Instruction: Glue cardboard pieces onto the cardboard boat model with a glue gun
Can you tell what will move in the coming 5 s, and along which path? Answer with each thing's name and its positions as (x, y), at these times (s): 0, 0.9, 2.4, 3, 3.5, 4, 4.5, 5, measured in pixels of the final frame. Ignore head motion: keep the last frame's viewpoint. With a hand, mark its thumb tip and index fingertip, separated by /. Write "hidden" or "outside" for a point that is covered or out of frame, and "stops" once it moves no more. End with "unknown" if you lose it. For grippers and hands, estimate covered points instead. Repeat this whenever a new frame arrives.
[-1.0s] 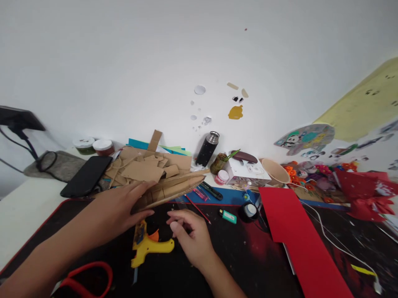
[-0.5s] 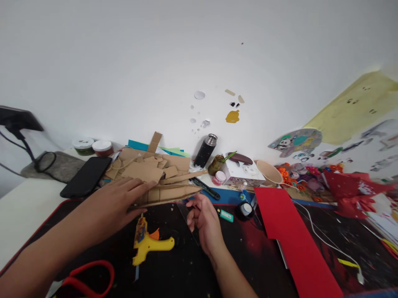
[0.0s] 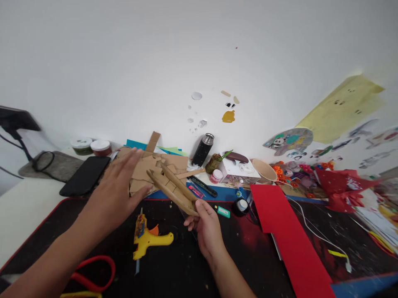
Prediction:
cardboard boat model: (174, 189) (162, 213) (159, 230) (158, 233) (159, 236) (163, 229) (161, 230) (161, 215)
left hand: (150, 183)/(144, 154) (165, 196)/(170, 184) (166, 203)/(166, 197) (163, 202)/(164, 197) (163, 205)/(165, 199) (165, 203)/(166, 196) (165, 202)/(167, 196) (161, 193)/(158, 187)
right hand: (195, 200)/(191, 203) (178, 210)/(171, 204) (162, 213)/(161, 196) (164, 214)/(164, 199) (169, 210)/(164, 198) (171, 209)/(166, 196) (169, 208)/(164, 198) (165, 211)/(164, 195)

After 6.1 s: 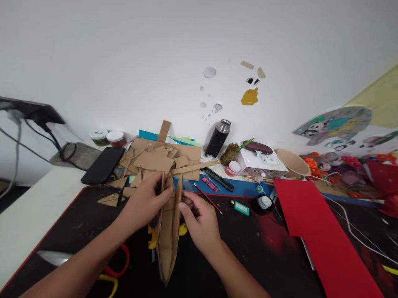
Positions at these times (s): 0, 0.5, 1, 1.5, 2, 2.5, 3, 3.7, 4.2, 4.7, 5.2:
cardboard boat model: (169, 228) (175, 235) (176, 231) (175, 233) (174, 235) (172, 240) (170, 246) stops
left hand: (173, 186)/(168, 189) (182, 196)/(178, 201) (180, 197)/(179, 201) (179, 199)/(179, 204) (178, 199)/(180, 204) (180, 199)/(181, 203) (179, 203)/(182, 203) (180, 206)/(182, 206) (180, 206)/(183, 204) (180, 205)/(182, 204) (178, 205)/(181, 199)
right hand: (180, 206)/(178, 194) (188, 200)/(184, 201) (189, 202)/(181, 198) (188, 203)/(181, 198) (188, 204)/(180, 198) (189, 200)/(188, 210) (188, 202)/(188, 214) (189, 201)/(184, 205) (191, 198)/(184, 204) (192, 197)/(185, 201) (185, 205)/(190, 217)

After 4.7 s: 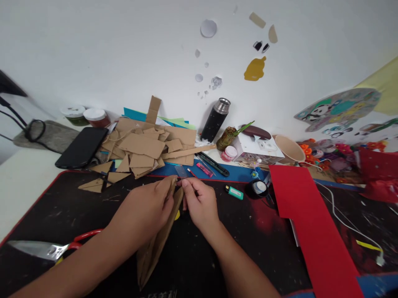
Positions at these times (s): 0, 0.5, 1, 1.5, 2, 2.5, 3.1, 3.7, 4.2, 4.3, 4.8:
left hand: (170, 191)/(173, 188) (167, 190)/(172, 184) (164, 188)/(168, 180) (166, 188)/(170, 182) (167, 189)/(171, 183) (167, 188)/(171, 179) (166, 189)/(171, 180) (164, 188)/(168, 185) (165, 185)/(169, 175) (165, 185)/(169, 174) (165, 187)/(168, 181)
right hand: (184, 182)/(176, 186) (176, 190)/(181, 202) (170, 193)/(177, 205) (172, 193)/(174, 205) (173, 194)/(177, 203) (172, 194)/(173, 200) (171, 196)/(173, 201) (170, 197)/(169, 202) stops

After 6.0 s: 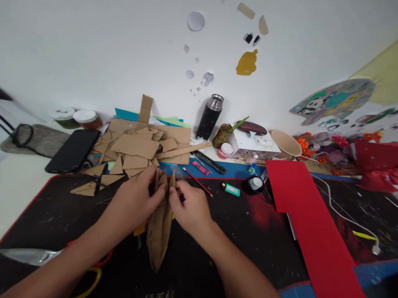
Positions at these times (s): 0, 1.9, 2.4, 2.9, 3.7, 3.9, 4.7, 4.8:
cardboard boat model: (160, 220) (151, 230) (132, 231) (112, 199) (101, 195) (115, 170) (142, 211) (148, 213)
yellow glue gun: (141, 228) (141, 228) (141, 228) (141, 228) (162, 201) (179, 196) (181, 172) (182, 173)
left hand: (164, 184)/(160, 184) (167, 189)/(160, 195) (158, 182)/(147, 188) (114, 160)/(106, 163) (91, 135)/(107, 142) (105, 134)/(114, 141) (155, 166)/(147, 174) (159, 168)/(151, 178)
right hand: (171, 190)/(174, 198) (174, 184)/(171, 191) (174, 182)/(171, 186) (153, 234)/(150, 211) (167, 206)/(168, 205) (182, 195)/(183, 198) (172, 173)/(173, 179) (169, 176)/(173, 180)

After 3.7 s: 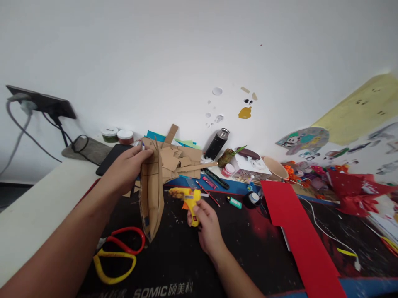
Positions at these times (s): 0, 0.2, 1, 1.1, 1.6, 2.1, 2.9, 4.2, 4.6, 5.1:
cardboard boat model: (152, 190) (160, 174) (174, 207) (179, 209) (183, 215) (192, 208) (156, 179) (162, 204) stops
yellow glue gun: (190, 199) (203, 197) (203, 181) (202, 182) (204, 183) (208, 182) (207, 183) (198, 187) stops
left hand: (155, 149)/(158, 154) (161, 150)/(161, 154) (185, 174)/(176, 181) (188, 176)/(179, 184) (196, 180)/(185, 190) (202, 205)/(196, 190) (166, 171)/(161, 162) (176, 190)/(178, 181) stops
right hand: (192, 205)/(190, 207) (204, 196)/(201, 202) (197, 179)/(194, 187) (194, 182)/(193, 187) (190, 187)/(192, 188) (195, 187)/(195, 191) (201, 183)/(191, 193) (194, 189)/(187, 205) (193, 190)/(189, 206) (192, 191)/(187, 201)

